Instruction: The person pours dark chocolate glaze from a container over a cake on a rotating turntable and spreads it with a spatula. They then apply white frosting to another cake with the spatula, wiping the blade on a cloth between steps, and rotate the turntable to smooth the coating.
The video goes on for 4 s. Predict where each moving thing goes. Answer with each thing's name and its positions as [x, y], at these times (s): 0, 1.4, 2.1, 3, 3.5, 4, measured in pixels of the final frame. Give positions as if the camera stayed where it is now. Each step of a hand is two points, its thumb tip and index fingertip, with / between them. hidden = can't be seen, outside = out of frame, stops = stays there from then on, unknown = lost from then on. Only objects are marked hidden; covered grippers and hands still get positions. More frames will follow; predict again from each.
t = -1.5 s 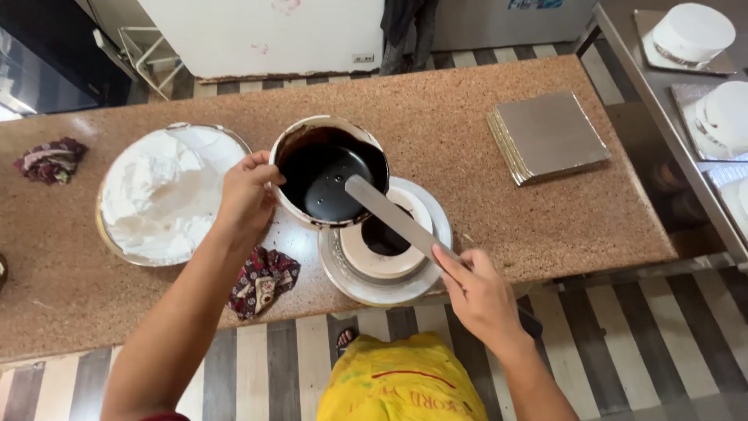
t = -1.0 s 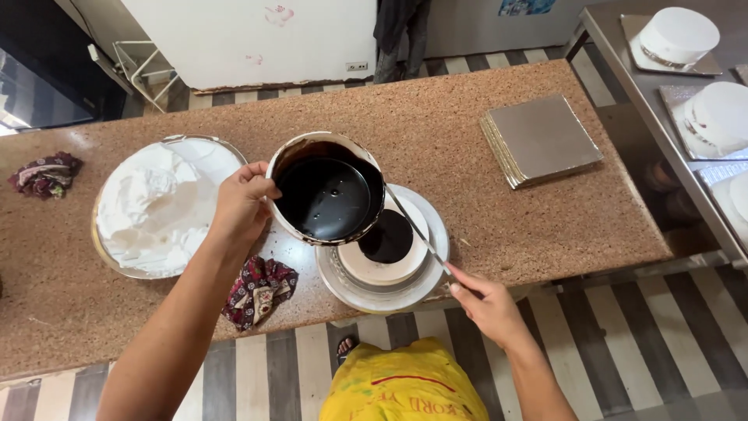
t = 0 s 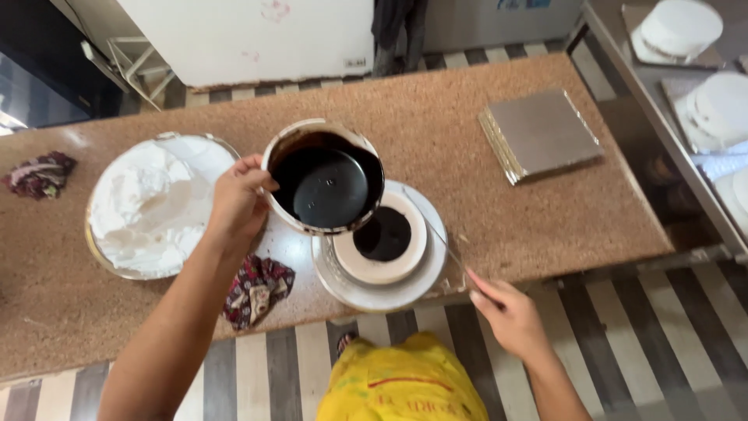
white tub of chocolate glaze: [323, 178] [534, 211] [504, 213] stops
long metal spatula with black handle: [458, 262] [642, 385] [439, 286] [401, 272] stops
silver cake turntable with purple base: [380, 248] [380, 248] [368, 248] stops
round chocolate-glazed cake: [381, 237] [381, 237] [369, 240] [363, 233] [368, 234] [371, 233]
left hand: [273, 181]/[268, 168] [488, 228]/[471, 219] [318, 307]/[311, 287] [342, 318]/[349, 309] [332, 304]/[339, 295] [346, 318]/[352, 316]
right hand: [474, 297]/[472, 270] outside/[651, 410] [465, 332]/[463, 307] [424, 313]/[424, 289] stops

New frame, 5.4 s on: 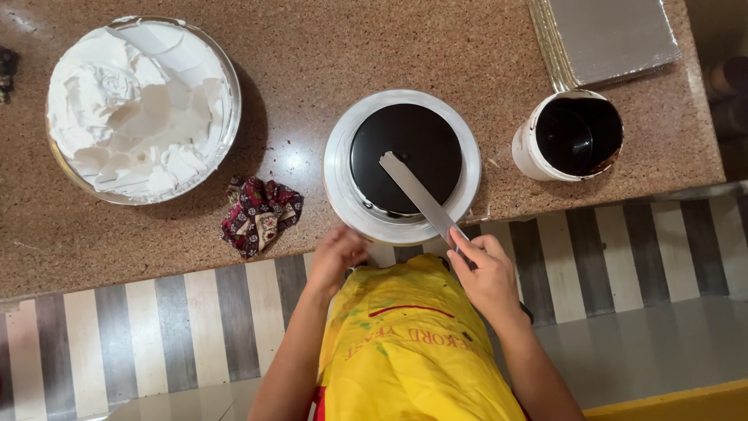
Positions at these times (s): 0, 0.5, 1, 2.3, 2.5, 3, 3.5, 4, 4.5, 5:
long metal spatula with black handle: [429, 207] [430, 208] [430, 208] [434, 206] [434, 205] [435, 205] [434, 206] [434, 206] [421, 220] [580, 157]
round chocolate-glazed cake: [406, 160] [405, 162] [407, 163] [411, 158] [410, 157] [410, 158] [410, 159] [410, 161] [407, 165] [389, 160]
left hand: [359, 238]/[360, 224] [361, 242]/[369, 234] [353, 236]/[360, 228] [352, 231]/[357, 217] [363, 239]/[369, 228] [359, 238]/[366, 225] [356, 233]/[360, 222] [347, 226]/[352, 215] [346, 230]/[351, 219] [357, 238]/[356, 228]
right hand: [450, 255]/[453, 229] [450, 255]/[453, 228] [450, 256]/[452, 229] [448, 258]/[453, 231] [448, 258]/[453, 231] [449, 258]/[454, 230] [449, 257]/[454, 230] [450, 257]/[454, 229] [448, 269]/[442, 243] [570, 193]/[585, 174]

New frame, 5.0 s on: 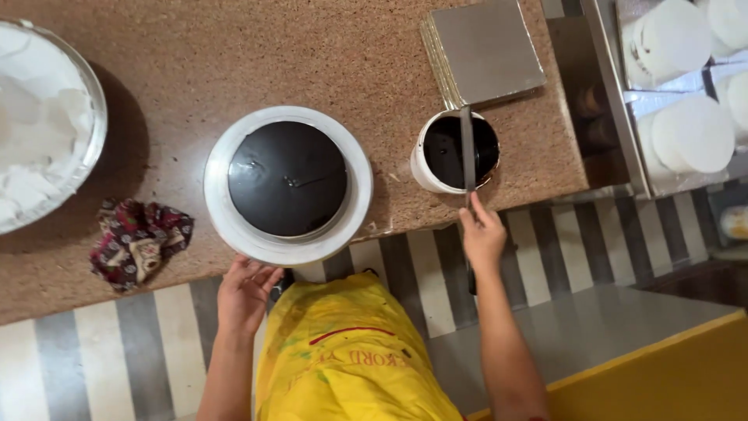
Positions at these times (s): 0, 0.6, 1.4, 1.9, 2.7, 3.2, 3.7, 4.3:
long metal spatula with black handle: [470, 178] [544, 220] [196, 154] [214, 162] stops
silver cake turntable with purple base: [289, 186] [294, 171] [297, 163] [307, 170] [291, 164] [303, 157] [295, 159] [294, 156]
round chocolate-glazed cake: [288, 179] [302, 161] [320, 145] [328, 154] [310, 149] [322, 141] [313, 143] [313, 141]
left hand: [252, 263]/[252, 252] [267, 246]/[263, 225] [313, 231]/[318, 215] [309, 228]/[313, 210] [286, 213]/[282, 187] [303, 216]/[303, 194] [295, 214]/[298, 190] [293, 211]/[295, 186]
right hand: [462, 211]/[475, 193] [574, 263]/[570, 248] [206, 153]/[189, 131] [216, 156]/[207, 140] [222, 168]/[209, 147] [218, 166]/[206, 150] stops

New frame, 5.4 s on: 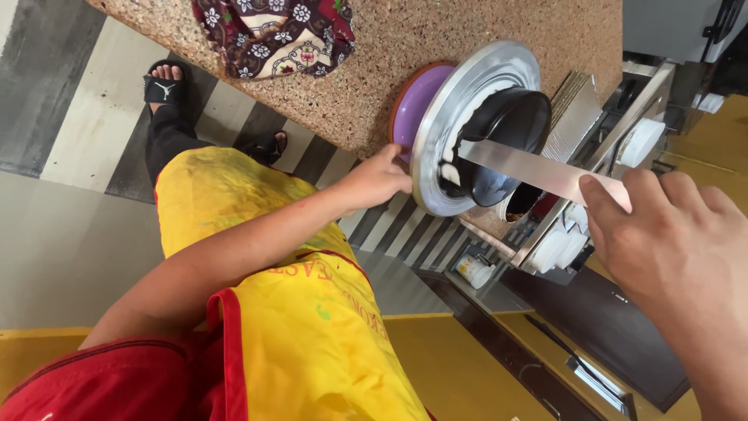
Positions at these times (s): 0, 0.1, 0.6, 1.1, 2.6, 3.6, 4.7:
long metal spatula with black handle: [549, 175] [549, 176] [546, 176] [541, 176] [532, 177] [531, 174] [532, 171]
left hand: [407, 184]/[396, 143] [410, 183]/[411, 147] [402, 167]/[405, 128] [405, 187]/[404, 153] [404, 189]/[411, 159] [400, 183]/[405, 135] [403, 173]/[402, 126]
right hand: [600, 216]/[590, 180] [598, 214]/[588, 181] [592, 208]/[587, 181] [584, 205]/[582, 177] [577, 200]/[577, 183] [576, 197]/[573, 180] [584, 202]/[570, 177]

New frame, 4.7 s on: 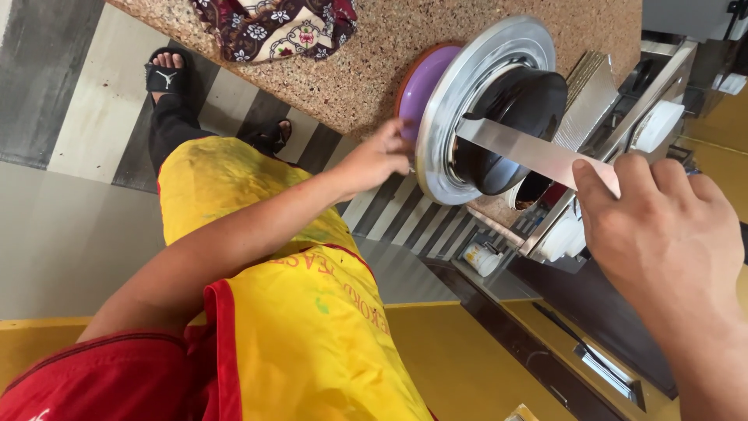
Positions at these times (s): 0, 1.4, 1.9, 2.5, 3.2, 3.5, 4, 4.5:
long metal spatula with black handle: [542, 157] [539, 169] [600, 276] [492, 256] [484, 369] [472, 367] [455, 314] [457, 314]
silver cake turntable with purple base: [464, 110] [467, 112] [486, 116] [515, 184] stops
round chocolate-glazed cake: [512, 129] [514, 131] [523, 133] [541, 190] stops
left hand: [407, 161]/[406, 112] [405, 153]/[413, 108] [335, 141]/[343, 113] [405, 111]/[408, 108] [370, 287]/[364, 283] [438, 338]/[442, 316] [428, 318]/[440, 283] [432, 320]/[443, 288]
right hand: [600, 190]/[585, 163] [591, 199]/[581, 178] [639, 332]/[645, 307] [470, 275]/[480, 269] [473, 386]/[490, 370] [472, 354]/[472, 336] [453, 314]/[454, 298] [455, 315]/[454, 299]

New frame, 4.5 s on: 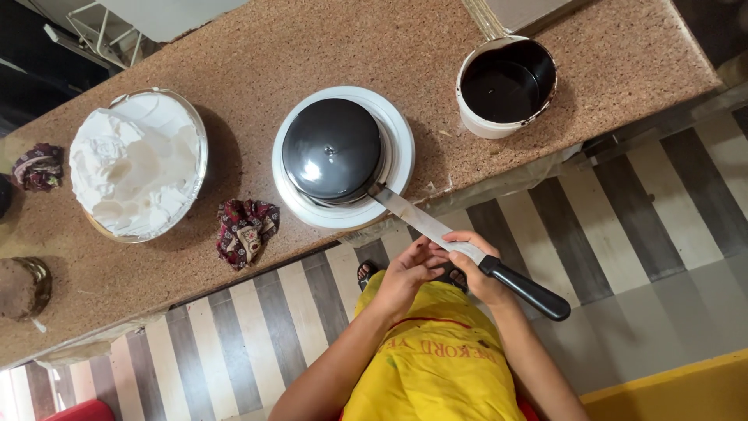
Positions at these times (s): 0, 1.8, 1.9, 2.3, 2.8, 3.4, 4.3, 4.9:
long metal spatula with black handle: [467, 249] hidden hidden [640, 222] [546, 82] [514, 179] [443, 169] [451, 196]
square foil cake board: [526, 9] outside outside outside outside [273, 250] [292, 286] [300, 228]
left hand: [430, 272]/[437, 239] [492, 13]/[465, 13] [492, 13]/[463, 11] [473, 11]/[453, 13] [441, 12]/[443, 21] [293, 242]/[310, 237] [318, 270]/[327, 275] [317, 234]/[337, 228]

